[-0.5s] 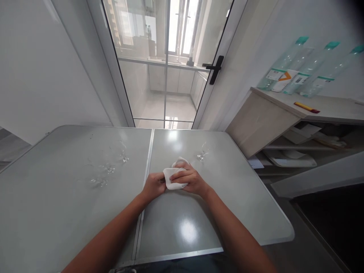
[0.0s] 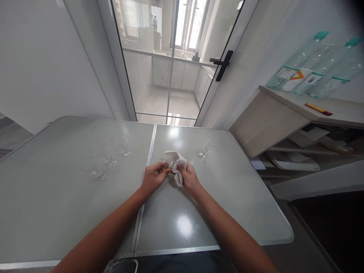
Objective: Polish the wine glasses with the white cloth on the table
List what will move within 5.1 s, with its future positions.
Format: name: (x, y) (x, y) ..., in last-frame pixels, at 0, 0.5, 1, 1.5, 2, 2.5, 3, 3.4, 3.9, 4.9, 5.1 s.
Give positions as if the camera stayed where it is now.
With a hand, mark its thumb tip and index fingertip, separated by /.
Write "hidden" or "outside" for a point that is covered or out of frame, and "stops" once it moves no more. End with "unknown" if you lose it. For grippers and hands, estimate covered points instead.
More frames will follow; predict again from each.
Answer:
white cloth: (177, 166) (177, 165) (188, 172) (179, 169) (175, 173) (177, 174) (173, 181) (174, 177) (176, 174) (184, 169) (190, 162)
clear wine glass: (172, 163) (176, 169) (180, 176) (173, 167) (174, 165) (177, 162) (166, 166) (167, 167) (166, 163) (174, 171) (174, 166)
left hand: (170, 169)/(168, 170) (167, 174)/(167, 178) (175, 180)/(173, 177) (171, 169)/(171, 173) (171, 169)/(175, 171) (171, 169)/(173, 170) (166, 165)/(166, 155) (163, 163)/(164, 153) (166, 169)/(161, 153) (175, 179)/(173, 163) (175, 175)/(170, 159)
right hand: (178, 164)/(174, 161) (172, 174)/(168, 163) (185, 159)/(178, 168) (177, 167)/(172, 158) (173, 170)/(173, 168) (175, 168)/(176, 166) (166, 179)/(167, 174) (170, 170)/(170, 175) (177, 164)/(175, 167) (182, 162)/(183, 165) (193, 157)/(190, 159)

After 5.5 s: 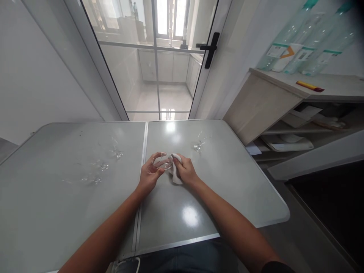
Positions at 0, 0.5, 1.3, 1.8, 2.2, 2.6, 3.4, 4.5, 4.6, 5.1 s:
white cloth: (173, 168) (184, 159) (183, 193) (186, 179) (182, 175) (177, 182) (165, 175) (170, 162) (170, 165) (176, 157)
clear wine glass: (163, 163) (163, 163) (164, 159) (184, 144) stops
clear wine glass: (117, 149) (117, 149) (117, 149) (117, 149) (117, 149) (116, 153) (122, 149) (152, 162) stops
left hand: (163, 169)/(162, 155) (164, 168)/(161, 155) (167, 165)/(160, 152) (164, 162)/(156, 155) (159, 160)/(150, 153) (129, 155)/(116, 154) (122, 150)/(122, 147) (163, 167)/(156, 154) stops
right hand: (173, 158)/(173, 164) (190, 149)/(188, 155) (173, 178)/(163, 172) (186, 164)/(182, 151) (181, 163)/(175, 155) (173, 168)/(167, 166) (172, 171)/(172, 163) (169, 171)/(170, 166) (167, 172)/(167, 168) (177, 164)/(178, 158)

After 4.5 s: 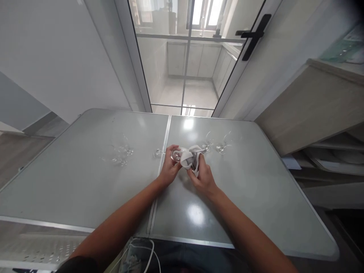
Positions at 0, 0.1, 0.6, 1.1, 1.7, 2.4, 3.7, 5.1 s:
white cloth: (191, 159) (191, 161) (198, 154) (187, 167) (191, 165) (205, 152) (222, 205) (191, 195)
clear wine glass: (172, 155) (172, 156) (173, 156) (176, 163) (178, 161) (194, 149) (209, 201) (181, 196)
left hand: (184, 162)/(177, 147) (181, 160)/(177, 148) (182, 161)/(179, 150) (187, 170)/(185, 156) (186, 168)/(185, 155) (178, 157)/(180, 152) (207, 212)/(210, 185) (184, 208)/(180, 190)
right hand: (189, 167)/(190, 162) (188, 168)/(187, 164) (199, 161)/(200, 156) (187, 177)/(188, 157) (190, 171)/(189, 152) (206, 152)/(209, 144) (221, 196)/(216, 184) (193, 181)/(187, 173)

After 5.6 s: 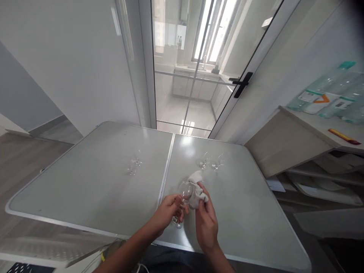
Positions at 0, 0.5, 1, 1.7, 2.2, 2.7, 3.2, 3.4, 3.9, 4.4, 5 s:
white cloth: (196, 190) (186, 201) (184, 193) (201, 206) (194, 217) (190, 223) (178, 254) (175, 242) (174, 229) (179, 237) (180, 228)
clear wine glass: (184, 197) (192, 215) (189, 208) (184, 199) (189, 211) (191, 222) (179, 244) (168, 228) (162, 222) (175, 239) (177, 212)
left hand: (183, 196)/(190, 204) (184, 219)/(185, 218) (185, 205)/(181, 219) (187, 203)/(184, 212) (192, 226)/(188, 233) (183, 238)/(184, 250) (177, 225)/(184, 206) (181, 221)/(175, 203) (174, 229)/(166, 206) (185, 258)/(181, 237) (185, 216)/(179, 201)
right hand: (201, 202)/(200, 185) (201, 201)/(191, 198) (193, 220)/(177, 208) (207, 207)/(201, 193) (193, 225)/(196, 200) (188, 241)/(189, 208) (178, 260)/(175, 243) (174, 242)/(171, 228) (176, 238)/(171, 228) (177, 234)/(175, 226) (186, 234)/(179, 216)

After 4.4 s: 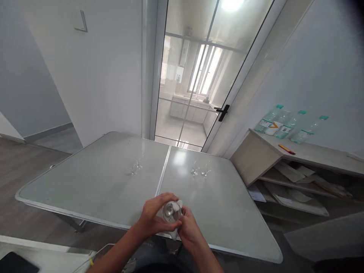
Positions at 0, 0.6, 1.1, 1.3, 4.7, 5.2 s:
white cloth: (173, 216) (173, 218) (191, 205) (203, 199) hidden hidden
clear wine glass: (171, 212) (172, 201) (195, 189) (207, 182) stops
left hand: (179, 222)/(176, 202) (179, 202)/(175, 190) (172, 193)/(170, 185) (148, 188)/(147, 189) unknown
right hand: (172, 212)/(171, 209) (179, 223)/(173, 208) (194, 210)/(191, 196) (206, 199)/(205, 187) unknown

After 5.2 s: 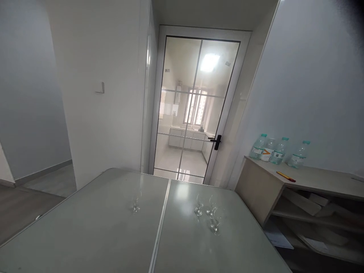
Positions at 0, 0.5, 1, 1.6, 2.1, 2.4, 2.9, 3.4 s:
clear wine glass: hidden outside outside outside outside outside outside (177, 265)

